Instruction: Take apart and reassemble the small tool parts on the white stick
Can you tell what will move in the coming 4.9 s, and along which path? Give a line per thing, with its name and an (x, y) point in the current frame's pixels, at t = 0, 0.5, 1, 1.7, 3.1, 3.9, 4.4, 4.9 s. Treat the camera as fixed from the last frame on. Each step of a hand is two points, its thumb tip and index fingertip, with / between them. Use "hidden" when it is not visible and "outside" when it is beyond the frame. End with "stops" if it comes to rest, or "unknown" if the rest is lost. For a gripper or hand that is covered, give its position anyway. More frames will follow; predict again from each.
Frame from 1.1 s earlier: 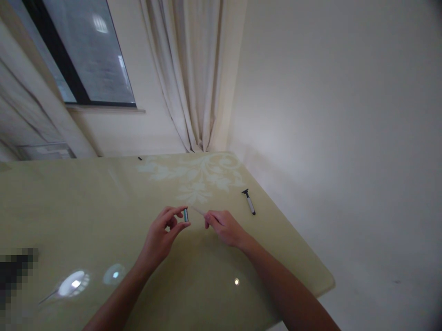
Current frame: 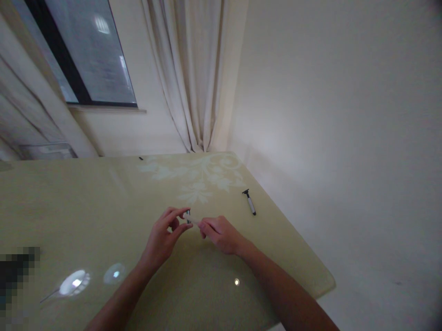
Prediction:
white toothbrush: (202, 225) (205, 217) (201, 223) (205, 216) (201, 224) (204, 215) (202, 221) (203, 222)

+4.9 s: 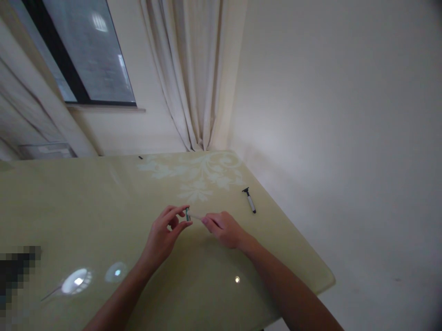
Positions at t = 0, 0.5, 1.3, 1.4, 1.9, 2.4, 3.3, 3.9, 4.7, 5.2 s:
white toothbrush: (203, 220) (205, 215) (201, 222) (203, 218) (201, 224) (204, 216) (224, 198) (257, 191) (231, 195) (239, 199)
silver and black razor handle: (251, 201) (251, 201) (251, 201) (251, 201) (251, 201) (251, 201) (251, 201) (248, 200) (229, 204) (231, 206)
razor blade cartridge: (188, 214) (187, 213) (186, 212) (185, 213) (186, 212) (187, 214) (189, 215) (226, 201) (213, 203) (213, 204)
razor blade cartridge: (245, 189) (245, 189) (245, 189) (245, 189) (245, 189) (245, 189) (245, 189) (242, 188) (221, 192) (221, 192)
left hand: (189, 219)/(189, 206) (189, 219)/(189, 206) (188, 218)/(188, 206) (188, 218)/(187, 206) (188, 218)/(188, 205) (188, 219)/(189, 207) (191, 220)/(190, 208) (226, 205)/(224, 197) (215, 206)/(212, 199) (215, 207)/(211, 199)
right hand: (202, 220)/(209, 231) (204, 217)/(209, 229) (201, 220)/(207, 231) (202, 218)/(208, 229) (201, 221)/(206, 233) (202, 218)/(208, 228) (220, 196)/(224, 209) (248, 189)/(249, 193) (224, 198)/(227, 201) (241, 195)/(239, 197)

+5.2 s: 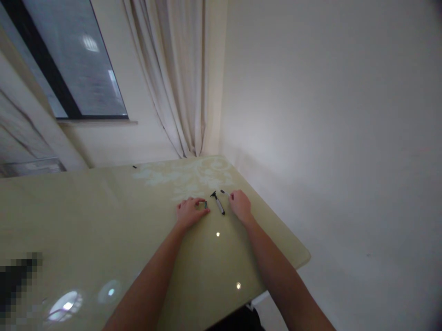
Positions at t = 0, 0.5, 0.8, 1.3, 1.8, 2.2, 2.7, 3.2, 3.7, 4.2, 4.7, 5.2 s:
white toothbrush: (229, 199) (231, 197) (230, 197) (231, 198) (231, 200) (231, 200) (231, 200) (231, 200) (231, 200) (231, 200) (215, 202) (200, 205)
silver and black razor handle: (219, 204) (219, 204) (219, 204) (219, 204) (219, 204) (219, 204) (216, 201) (215, 203) (180, 208) (170, 212) (171, 219) (171, 219)
razor blade cartridge: (206, 205) (206, 205) (206, 206) (204, 205) (204, 205) (198, 208) (190, 211) (152, 222) (149, 221) (150, 219) stops
razor blade cartridge: (213, 193) (213, 193) (213, 193) (213, 193) (213, 193) (213, 193) (212, 194) (209, 197) (173, 202) (168, 204) stops
left hand: (208, 209)/(204, 202) (208, 207)/(203, 202) (207, 207)/(203, 202) (205, 206)/(199, 200) (196, 236)/(199, 237) (198, 217)/(200, 211) (190, 213)/(190, 209) (152, 225)/(153, 219) (152, 224)/(152, 218) (153, 222)/(153, 216) stops
right hand: (232, 196)/(231, 198) (233, 195)/(232, 197) (231, 196)/(231, 196) (220, 192)/(220, 193) (177, 242)/(175, 232) (197, 205)/(194, 204) (214, 200)/(215, 197) (216, 204)/(214, 202) (180, 211)/(178, 208) (172, 215)/(169, 210) (221, 194)/(223, 190) (206, 210)/(201, 203)

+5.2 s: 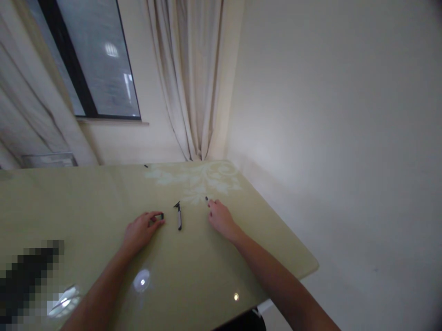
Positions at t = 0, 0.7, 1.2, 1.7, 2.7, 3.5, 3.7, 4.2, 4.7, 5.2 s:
white toothbrush: (210, 207) (193, 209) stops
silver and black razor handle: (180, 218) (180, 218) (177, 221) (175, 218) (203, 229) (202, 234) (203, 234) (216, 210) (233, 197) (231, 198)
razor blade cartridge: (177, 203) (177, 203) (175, 205) (175, 202) (195, 225) (196, 227) (196, 226) (201, 219) (221, 202) (223, 203)
left hand: (161, 219)/(161, 214) (162, 220)/(161, 216) (174, 220)/(171, 231) (177, 223)/(172, 234) (195, 233)/(196, 220) (195, 240)/(195, 224) (196, 239)/(194, 224) (201, 229)/(199, 215) (221, 208)/(217, 201) (218, 211)/(214, 200)
right hand: (213, 213)/(208, 206) (191, 220)/(190, 214) (214, 217)/(214, 218) (207, 212)/(210, 219) (201, 225)/(209, 241) (200, 233)/(211, 244) (200, 233)/(210, 243) (218, 198)/(216, 218) (238, 186)/(232, 202) (236, 188)/(230, 203)

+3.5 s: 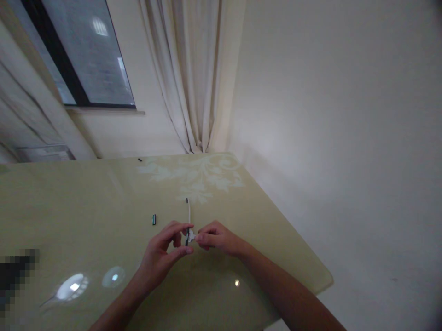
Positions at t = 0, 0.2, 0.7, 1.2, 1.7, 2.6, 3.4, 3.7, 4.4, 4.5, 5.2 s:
silver and black razor handle: (199, 238) (199, 237) (215, 210) (234, 195) (232, 195) (218, 215) (212, 229) (213, 236) (211, 251) (210, 250) (207, 224)
razor blade cartridge: (154, 220) (154, 220) (154, 220) (154, 220) (154, 220) (190, 222) (200, 229) (201, 230) (201, 235) (199, 234) (190, 226)
razor blade cartridge: (187, 237) (187, 236) (195, 225) (220, 201) stops
left hand: (191, 245)/(191, 227) (191, 244)/(190, 227) (198, 231)/(196, 216) (221, 205)/(217, 197) (218, 209)/(214, 196) (190, 226)/(188, 213) (194, 230)/(198, 222) (196, 229)/(201, 236) (200, 241)/(205, 236) (200, 242)/(204, 233) (194, 235)/(192, 217)
right hand: (195, 239)/(208, 250) (195, 239)/(207, 249) (217, 198)/(215, 218) (240, 184)/(233, 200) (237, 185)/(231, 202) (200, 222)/(202, 223) (199, 239)/(203, 232) (202, 241)/(203, 231) (203, 242)/(201, 235) (203, 241)/(199, 233) (204, 228)/(203, 227)

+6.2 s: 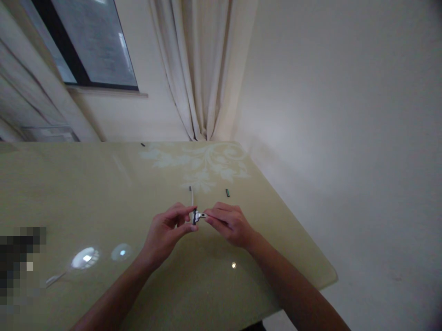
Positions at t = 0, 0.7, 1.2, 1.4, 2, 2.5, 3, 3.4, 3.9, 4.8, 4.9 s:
white toothbrush: (192, 201) (192, 201) (192, 201) (192, 201) (196, 209) (227, 195) (264, 184) (243, 195) (214, 207) stops
silver and black razor handle: (207, 216) (211, 214) (210, 210) (223, 192) (241, 188) (242, 190) (242, 195) stops
razor blade cartridge: (195, 217) (195, 215) (195, 209) (211, 186) (234, 181) stops
razor blade cartridge: (227, 192) (227, 192) (227, 192) (227, 192) (227, 192) (227, 192) (222, 191) (204, 212) (199, 214) (206, 220) (206, 220)
left hand: (198, 225)/(197, 209) (197, 226)/(196, 205) (196, 220)/(195, 200) (199, 221)/(188, 222) (189, 217)/(183, 227) (207, 206)/(202, 215) (222, 194)/(220, 188) (206, 214)/(204, 209) (199, 221)/(196, 210) (203, 226)/(203, 221) (203, 225)/(202, 224)
right hand: (208, 221)/(201, 218) (206, 218)/(202, 217) (205, 214)/(202, 212) (217, 195)/(220, 192) (238, 187)/(238, 189) (230, 178)/(223, 186) (251, 171)/(242, 183) (216, 191)/(217, 198) (201, 211)/(204, 220) (203, 213)/(207, 218) (202, 214)/(207, 219)

